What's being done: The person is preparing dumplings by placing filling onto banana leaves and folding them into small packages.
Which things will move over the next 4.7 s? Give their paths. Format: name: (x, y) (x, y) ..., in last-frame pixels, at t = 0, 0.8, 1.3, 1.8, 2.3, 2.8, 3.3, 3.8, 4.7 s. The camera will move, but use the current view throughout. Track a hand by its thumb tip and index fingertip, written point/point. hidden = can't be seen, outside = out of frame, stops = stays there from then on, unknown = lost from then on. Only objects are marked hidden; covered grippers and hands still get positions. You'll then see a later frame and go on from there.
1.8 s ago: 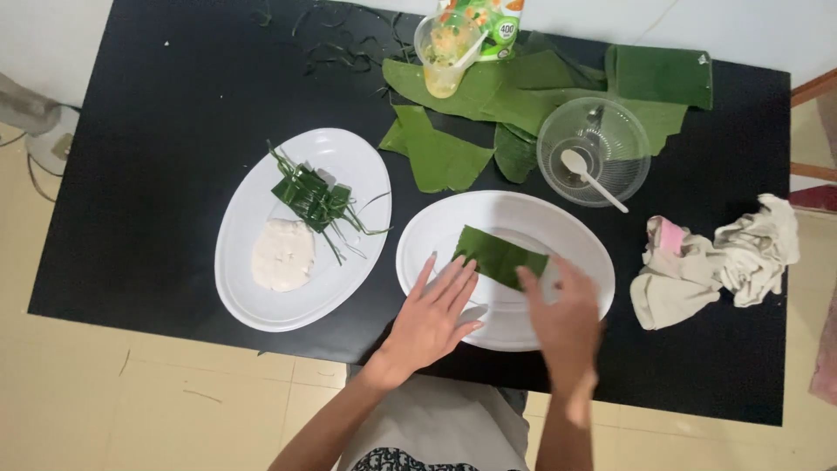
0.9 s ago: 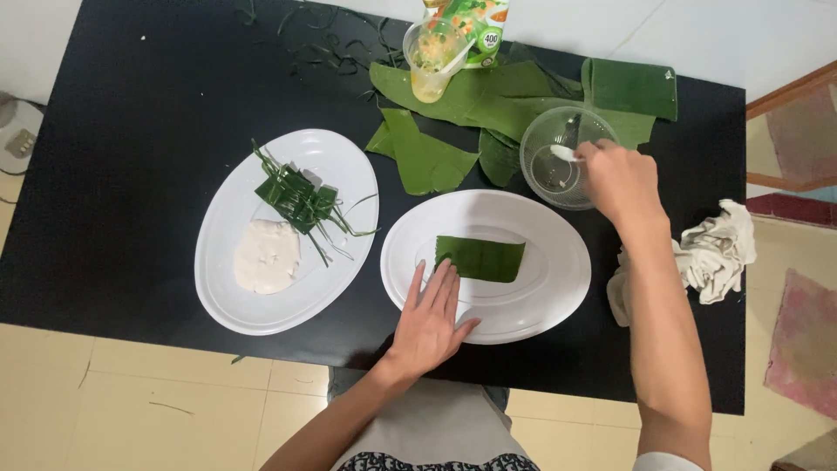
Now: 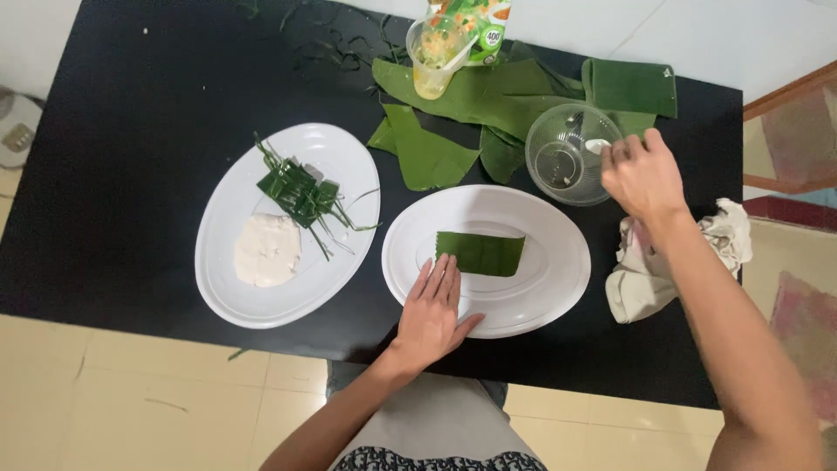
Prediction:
white plastic spoon: (607, 149) (507, 258) (502, 257) (487, 261) (468, 262) (510, 260) (520, 260) (502, 270) (474, 257)
left hand: (486, 314)/(460, 271) (471, 302)/(450, 260) (479, 300)/(456, 260) (475, 297)/(456, 259) (471, 301)/(456, 260) (475, 299)/(452, 260) (473, 302)/(450, 260) stops
right hand: (616, 153)/(613, 157) (518, 271)/(505, 269) (507, 267)/(500, 258) (494, 288)/(485, 259) (469, 300)/(457, 260) (520, 295)/(502, 253) (529, 289)/(515, 252) (512, 307)/(495, 262) (484, 296)/(466, 246)

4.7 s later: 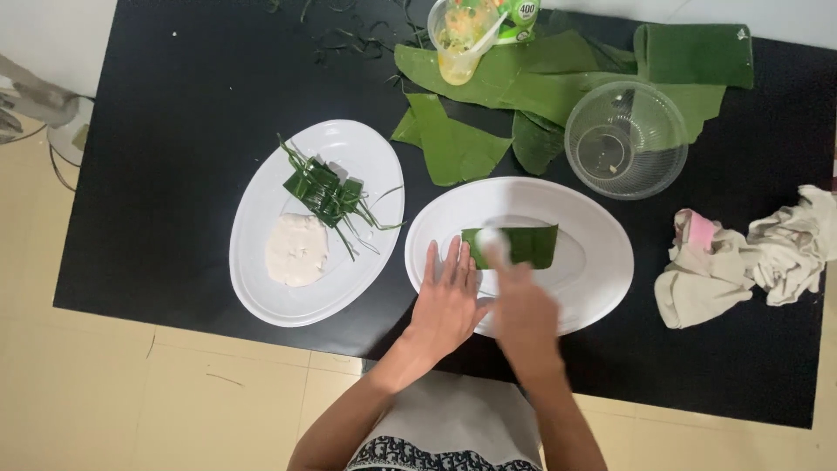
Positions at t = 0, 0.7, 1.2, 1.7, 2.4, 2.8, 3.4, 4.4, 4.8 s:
rectangular banana leaf piece: (510, 247) (512, 251) (504, 264) (476, 260) (465, 253) (466, 241) (467, 238) (469, 264) (467, 269)
white plastic spoon: (500, 258) (628, 157) (635, 164) stops
left hand: (491, 306)/(473, 262) (487, 266)/(477, 220) (492, 265)/(491, 249) (469, 246)/(460, 222) (440, 225)/(443, 250) (476, 275)/(475, 259) (460, 223)/(461, 224) (468, 232)/(466, 224) (471, 232)/(468, 224)
right hand: (509, 300)/(491, 247) (630, 160)/(648, 161) (570, 233)/(582, 220) (493, 262)/(498, 259) (480, 256)/(485, 258) (482, 243)/(488, 247) (465, 257)/(469, 248) (470, 282)/(478, 288) (471, 283)/(498, 299)

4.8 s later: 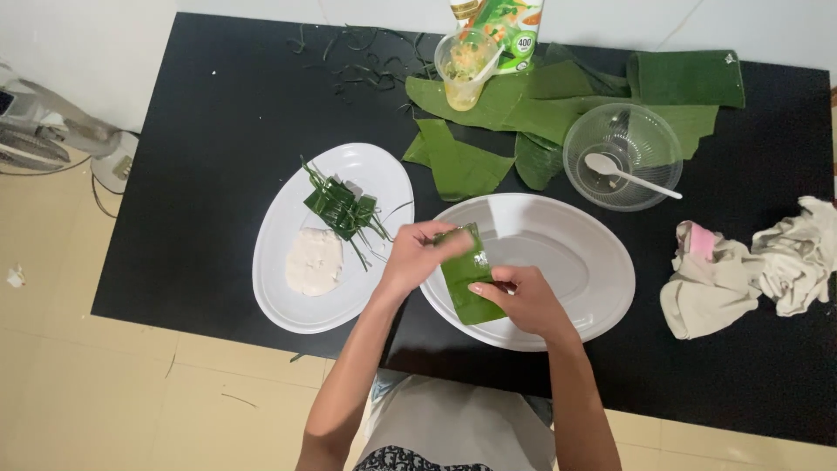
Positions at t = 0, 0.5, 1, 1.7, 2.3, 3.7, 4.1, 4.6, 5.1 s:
rectangular banana leaf piece: (471, 273) (469, 275) (465, 274) (480, 274) (483, 269) (484, 263) (487, 263) (495, 272) (498, 265)
left hand: (473, 238)/(471, 231) (468, 240)/(463, 242) (489, 267)/(472, 220) (426, 204)/(434, 185) (469, 254)/(449, 205) (485, 267)/(448, 203) (469, 268)/(450, 226) (450, 274)/(443, 273) (405, 269)/(412, 268)
right hand: (476, 289)/(502, 304) (472, 289)/(496, 303) (475, 289)/(490, 301) (478, 289)/(481, 294) (480, 287)/(485, 288) (486, 279)/(493, 292) (486, 281)/(495, 290) (505, 269)/(512, 255) (527, 232)/(542, 221)

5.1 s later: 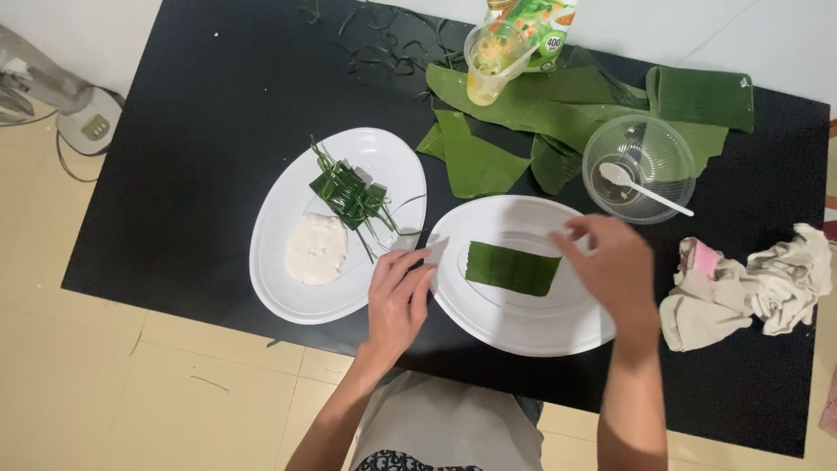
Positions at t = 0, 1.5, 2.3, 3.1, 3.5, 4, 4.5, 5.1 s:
bunch of tied banana leaf packets: (348, 194) (348, 194) (317, 195) (322, 192) (314, 194) (300, 198) stops
left hand: (429, 267)/(435, 267) (310, 265)/(285, 246) (333, 250)/(310, 215) (344, 246)/(316, 230) (344, 243)/(321, 232) (345, 242)/(327, 237) (340, 241)/(330, 245) (329, 238)/(324, 256)
right hand: (550, 239)/(566, 229) (294, 231)/(303, 212) (336, 229)/(342, 212) (350, 221)/(363, 217) (344, 225)/(361, 213) (353, 229)/(375, 218) (391, 255)/(397, 251) (368, 242)/(374, 240)

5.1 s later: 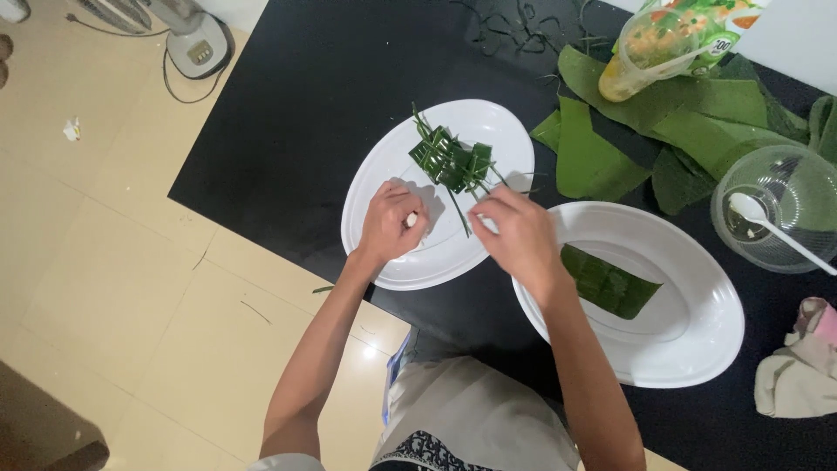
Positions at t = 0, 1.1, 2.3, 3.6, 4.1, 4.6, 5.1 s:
lump of white dough: (411, 220) (386, 225) (415, 243) (408, 246) (408, 236) stops
small piece of white dough: hidden hidden hidden (436, 236) (428, 234) (398, 237) (380, 220)
left hand: (428, 205)/(418, 222) (352, 168)/(384, 216) (438, 254)/(406, 235) (422, 242)/(415, 233) (444, 254)/(439, 214) (414, 242)/(415, 225) (338, 213)/(385, 204)
right hand: (467, 218)/(473, 218) (441, 218)/(443, 220) (431, 244)/(437, 232) (434, 241)/(436, 235) (443, 232)/(437, 219) (436, 224)/(441, 212) (402, 228)/(407, 228)

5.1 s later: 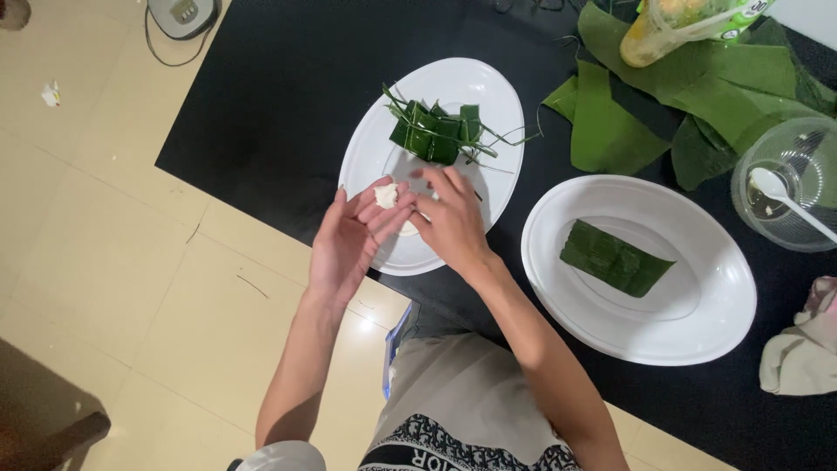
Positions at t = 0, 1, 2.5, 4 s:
rectangular banana leaf piece: (616, 258) (616, 258) (609, 285) (620, 290)
small piece of white dough: (386, 195) (575, 296) (660, 285) (642, 282)
left hand: (341, 188)/(390, 179) (569, 274)/(571, 232) (604, 239)/(612, 276) (654, 295)/(650, 270)
right hand: (408, 204)/(413, 204) (571, 300)/(584, 285) (662, 296)/(676, 292) (649, 283)/(657, 276)

